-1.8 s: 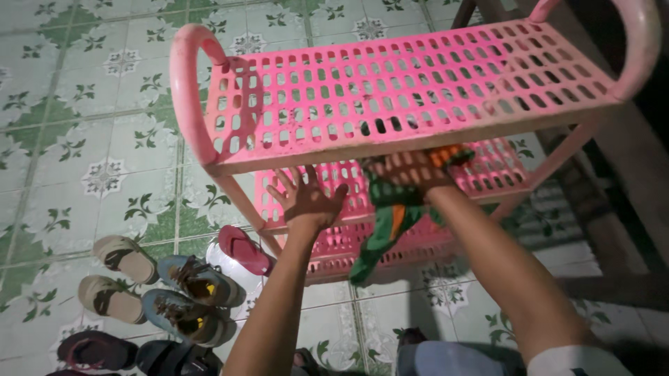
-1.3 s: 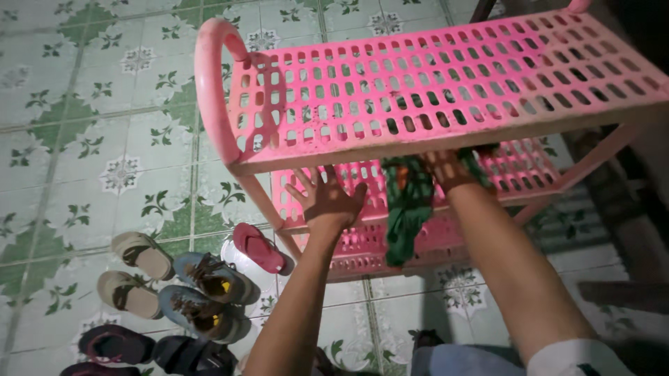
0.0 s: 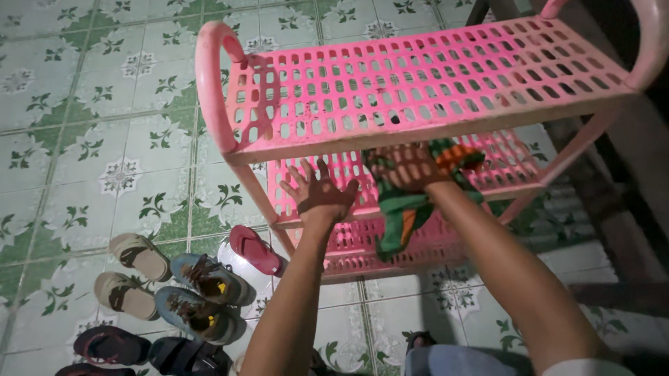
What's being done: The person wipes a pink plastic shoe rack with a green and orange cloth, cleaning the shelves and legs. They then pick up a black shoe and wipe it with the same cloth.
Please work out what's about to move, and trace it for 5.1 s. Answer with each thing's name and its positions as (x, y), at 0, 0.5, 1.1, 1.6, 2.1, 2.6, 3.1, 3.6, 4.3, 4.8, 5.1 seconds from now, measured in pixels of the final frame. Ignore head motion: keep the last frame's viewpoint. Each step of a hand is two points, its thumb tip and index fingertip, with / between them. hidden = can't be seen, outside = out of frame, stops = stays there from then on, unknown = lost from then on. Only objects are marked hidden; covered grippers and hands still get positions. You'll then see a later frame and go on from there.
green and orange cloth: (413, 188) (407, 190) (419, 197) (412, 196) (404, 194) (414, 196) (471, 207) (445, 203) (422, 179) (434, 185) (445, 199)
left hand: (358, 184)/(316, 158) (356, 183)/(315, 159) (353, 183)/(314, 164) (353, 184)/(314, 162) (358, 185)/(317, 164) (360, 185)/(319, 161) (361, 185)/(316, 158) (370, 179)/(352, 158) (381, 176)/(357, 154) stops
right hand: (382, 169)/(382, 141) (382, 135)/(393, 114) (384, 209)/(384, 182) (381, 191)/(385, 167) (382, 141)/(394, 117) (388, 171)/(397, 141) (436, 201)/(448, 168) (409, 202)/(409, 183) (397, 129)/(406, 108) (401, 183)/(401, 158) (412, 209)/(408, 189)

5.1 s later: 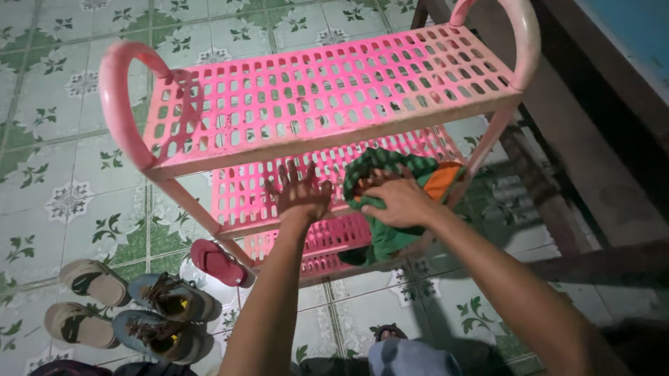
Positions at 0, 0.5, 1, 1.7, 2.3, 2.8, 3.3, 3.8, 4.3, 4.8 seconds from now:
green and orange cloth: (397, 198) (387, 180) (394, 180) (395, 199) (399, 189) (391, 188) (407, 194) (405, 187) (409, 188) (413, 190)
right hand: (366, 211)/(363, 191) (357, 155)/(360, 134) (375, 133)/(385, 113) (364, 207)/(366, 190) (378, 157)/(382, 133) (366, 149)/(374, 118) (373, 202)/(387, 166) (402, 141)/(401, 121) (415, 133)/(422, 119) (386, 173)/(402, 145)

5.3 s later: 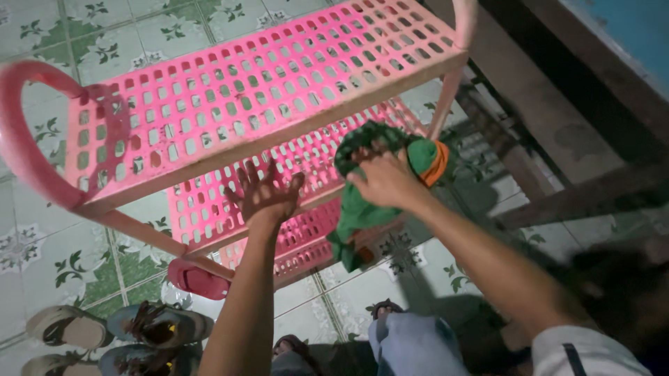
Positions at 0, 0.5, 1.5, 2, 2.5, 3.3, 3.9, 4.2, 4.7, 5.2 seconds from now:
green and orange cloth: (382, 180) (376, 166) (369, 177) (391, 169) (321, 191) (247, 219) (230, 198) (246, 216) (262, 224) (258, 226)
left hand: (302, 175)/(270, 157) (302, 174)/(271, 158) (299, 175)/(270, 158) (297, 170)/(270, 155) (275, 178)/(252, 166) (188, 249)/(173, 232) (188, 225)/(178, 213) (174, 219)/(172, 207) (159, 183)/(160, 177) (157, 179)/(186, 188)
right hand: (353, 178)/(361, 157) (375, 115)/(372, 102) (368, 204)/(347, 164) (387, 192)/(371, 156) (307, 223)/(282, 177) (225, 245)/(202, 224) (182, 186)/(178, 162) (242, 233)/(236, 224) (247, 219)/(244, 194) (237, 230)/(228, 214)

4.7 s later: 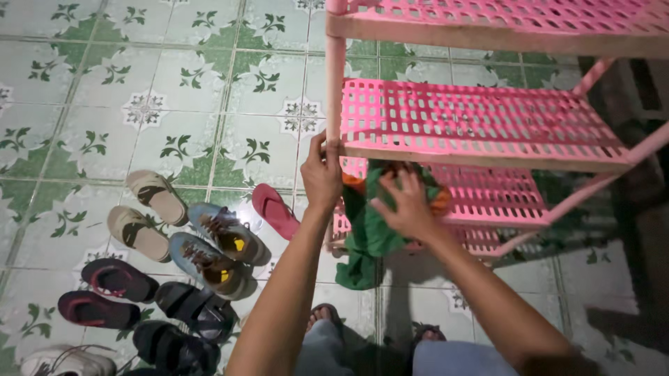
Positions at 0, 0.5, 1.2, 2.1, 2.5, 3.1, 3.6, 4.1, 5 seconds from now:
green and orange cloth: (385, 214) (372, 212) (353, 215) (388, 204) (367, 209) (365, 209) (365, 208) (357, 212) (364, 209)
left hand: (333, 140)/(329, 134) (332, 135)/(342, 152) (323, 141)/(335, 162) (328, 132)/(341, 156) (327, 132)/(339, 155) (328, 132)/(340, 149) (326, 132)/(339, 157) (330, 132)/(340, 148) (335, 139)/(334, 151)
right hand: (374, 203)/(380, 179) (352, 207)/(348, 188) (338, 161)/(345, 137) (381, 233)/(376, 196) (345, 197)/(337, 184) (342, 196)/(337, 182) (340, 181)/(346, 167) (336, 159)/(342, 135) (349, 219)/(343, 199)

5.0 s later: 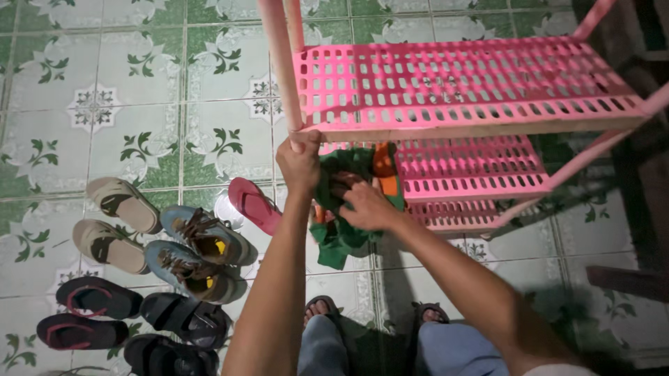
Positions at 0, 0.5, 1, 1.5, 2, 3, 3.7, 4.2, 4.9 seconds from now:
green and orange cloth: (355, 198) (350, 200) (355, 195) (346, 203) (389, 192) (375, 197) (362, 194) (364, 192) (354, 202)
right hand: (340, 211)/(332, 191) (323, 164)/(327, 136) (342, 132)/(349, 112) (320, 165)/(320, 151) (378, 203)/(373, 183) (358, 130)/(367, 107) (347, 214)/(344, 195) (335, 167)/(342, 139) (328, 148)/(328, 129)

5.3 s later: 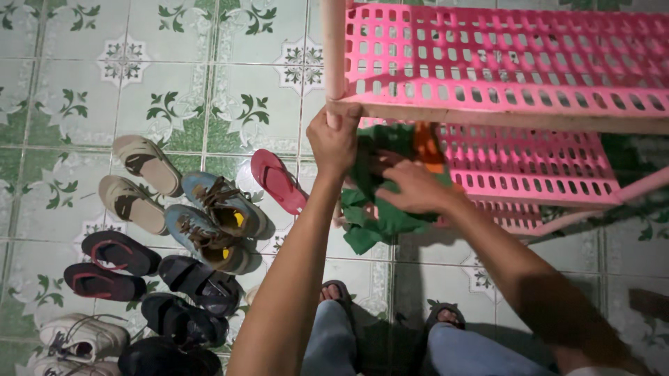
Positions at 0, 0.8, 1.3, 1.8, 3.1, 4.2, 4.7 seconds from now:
green and orange cloth: (394, 183) (371, 181) (445, 183) (447, 183) (433, 182) (429, 185) (421, 191)
left hand: (357, 103)/(351, 112) (357, 103)/(350, 107) (341, 103)/(336, 112) (451, 130)/(443, 88) (492, 113)/(500, 63) (493, 118)/(493, 63) (494, 121)/(492, 68)
right hand: (380, 196)/(375, 171) (338, 152)/(334, 129) (429, 203)/(429, 174) (432, 196)/(430, 177) (417, 118)/(426, 79) (447, 89)/(436, 68) (419, 115)/(428, 84)

